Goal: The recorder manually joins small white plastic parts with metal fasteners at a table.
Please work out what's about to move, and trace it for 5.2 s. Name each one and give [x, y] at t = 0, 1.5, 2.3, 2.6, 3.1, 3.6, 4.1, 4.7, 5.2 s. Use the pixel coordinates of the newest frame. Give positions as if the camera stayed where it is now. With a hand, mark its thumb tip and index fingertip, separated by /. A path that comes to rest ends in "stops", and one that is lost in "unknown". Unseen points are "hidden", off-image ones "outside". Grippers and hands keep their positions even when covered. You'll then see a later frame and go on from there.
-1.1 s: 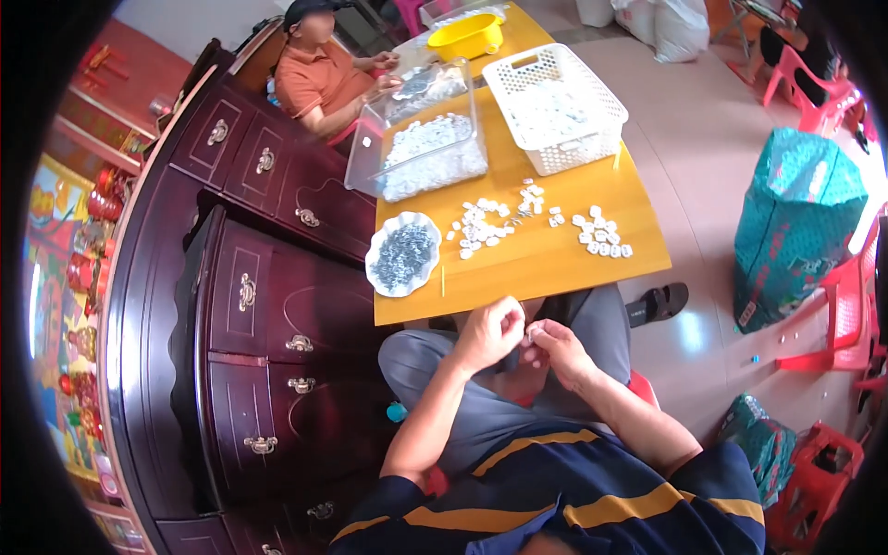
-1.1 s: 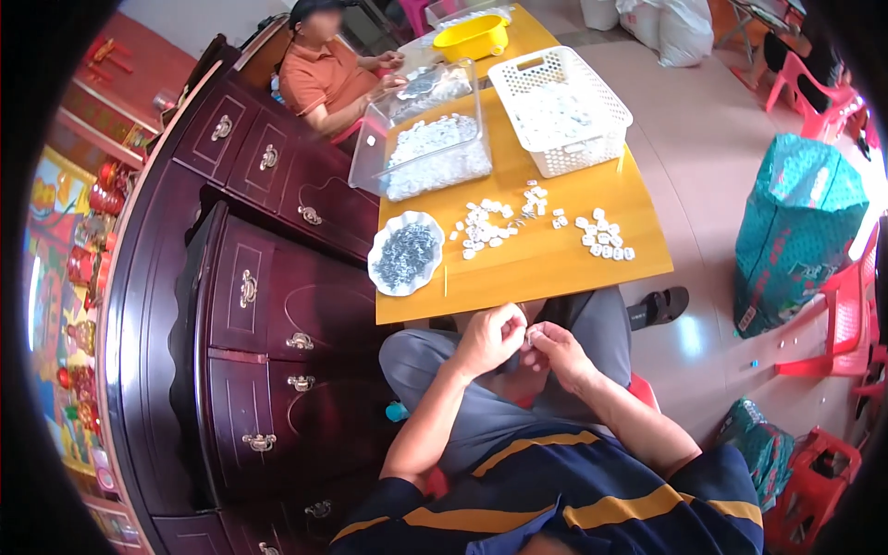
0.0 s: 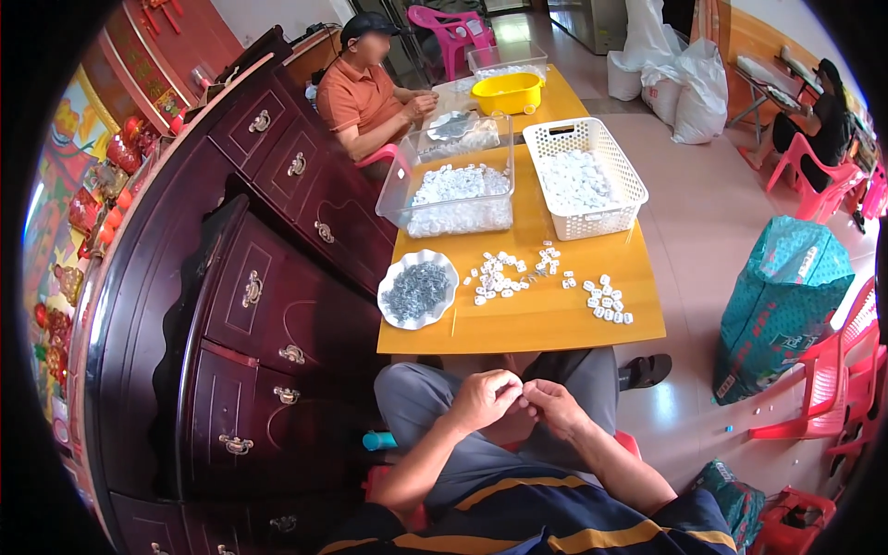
white plastic part with metal fastener: [523, 390] [529, 381] [515, 382] [519, 380] [518, 379] [520, 382] [539, 373] stops
left hand: [518, 388]/[517, 386] [519, 378]/[517, 379] [509, 381]/[508, 383] [513, 377]/[512, 381] [512, 379]/[512, 381] [515, 379]/[514, 381] [504, 355]/[502, 341] [486, 322]/[481, 302] [508, 314]/[508, 292]
right hand: [525, 387]/[520, 395] [533, 380]/[530, 375] [520, 380]/[518, 378] [524, 379]/[521, 379] [521, 378]/[517, 378] [525, 378]/[521, 379] [546, 372]/[544, 370] stops

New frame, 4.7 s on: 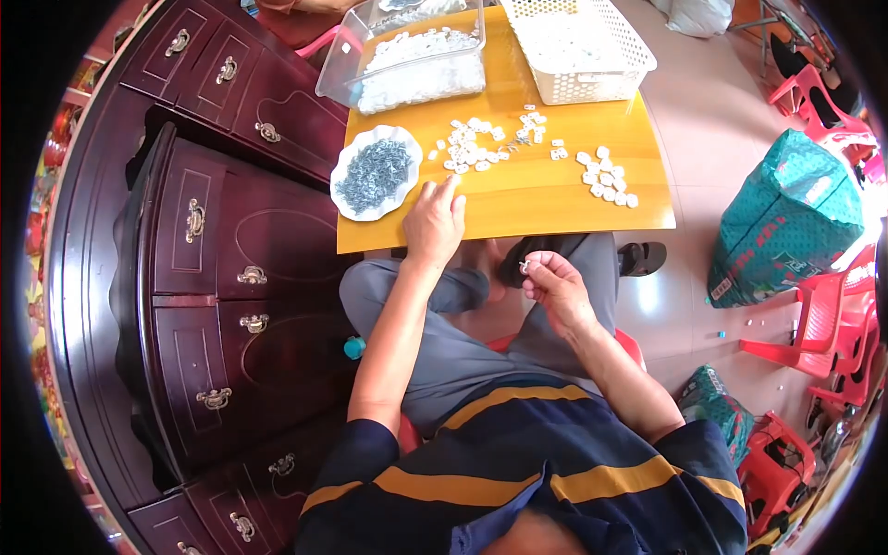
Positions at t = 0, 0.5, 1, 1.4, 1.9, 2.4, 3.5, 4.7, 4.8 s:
small white plastic part with holes: hidden hidden [481, 177] [473, 198] [538, 288] [550, 305] [509, 286] [504, 276] [506, 276]
left hand: [462, 200]/[454, 176] [488, 189]/[486, 163] [485, 186]/[484, 177] [480, 202]/[480, 201] [539, 291]/[544, 278] [551, 312]/[553, 298] [508, 289]/[513, 271] [504, 285]/[507, 263] [504, 286]/[508, 263]
right hand: [533, 262]/[530, 259] [532, 262]/[528, 260] [531, 261]/[526, 260] [530, 259]/[527, 257] [545, 254]/[540, 248] [544, 257]/[539, 252] [533, 262]/[530, 259] [520, 274]/[516, 270] [520, 274]/[515, 270]

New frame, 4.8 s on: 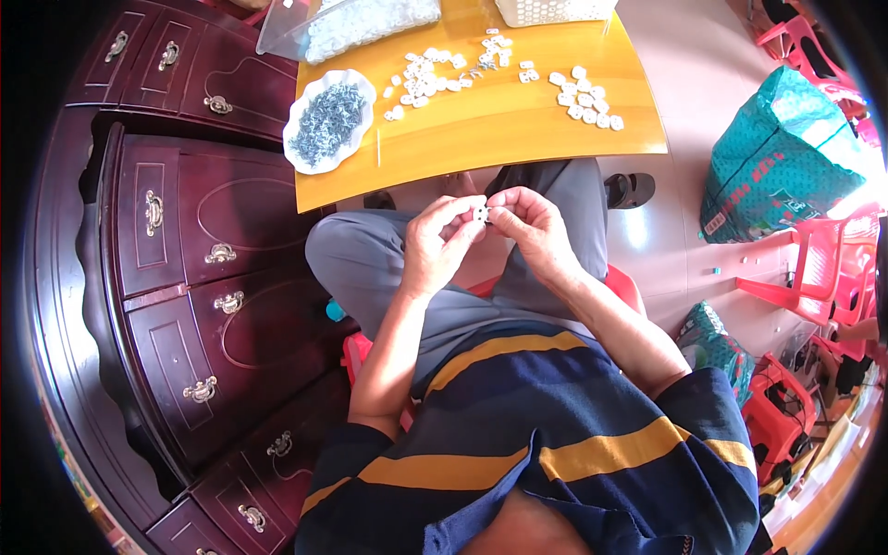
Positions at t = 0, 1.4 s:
left hand: [479, 225]/[481, 199] [499, 226]/[494, 200]

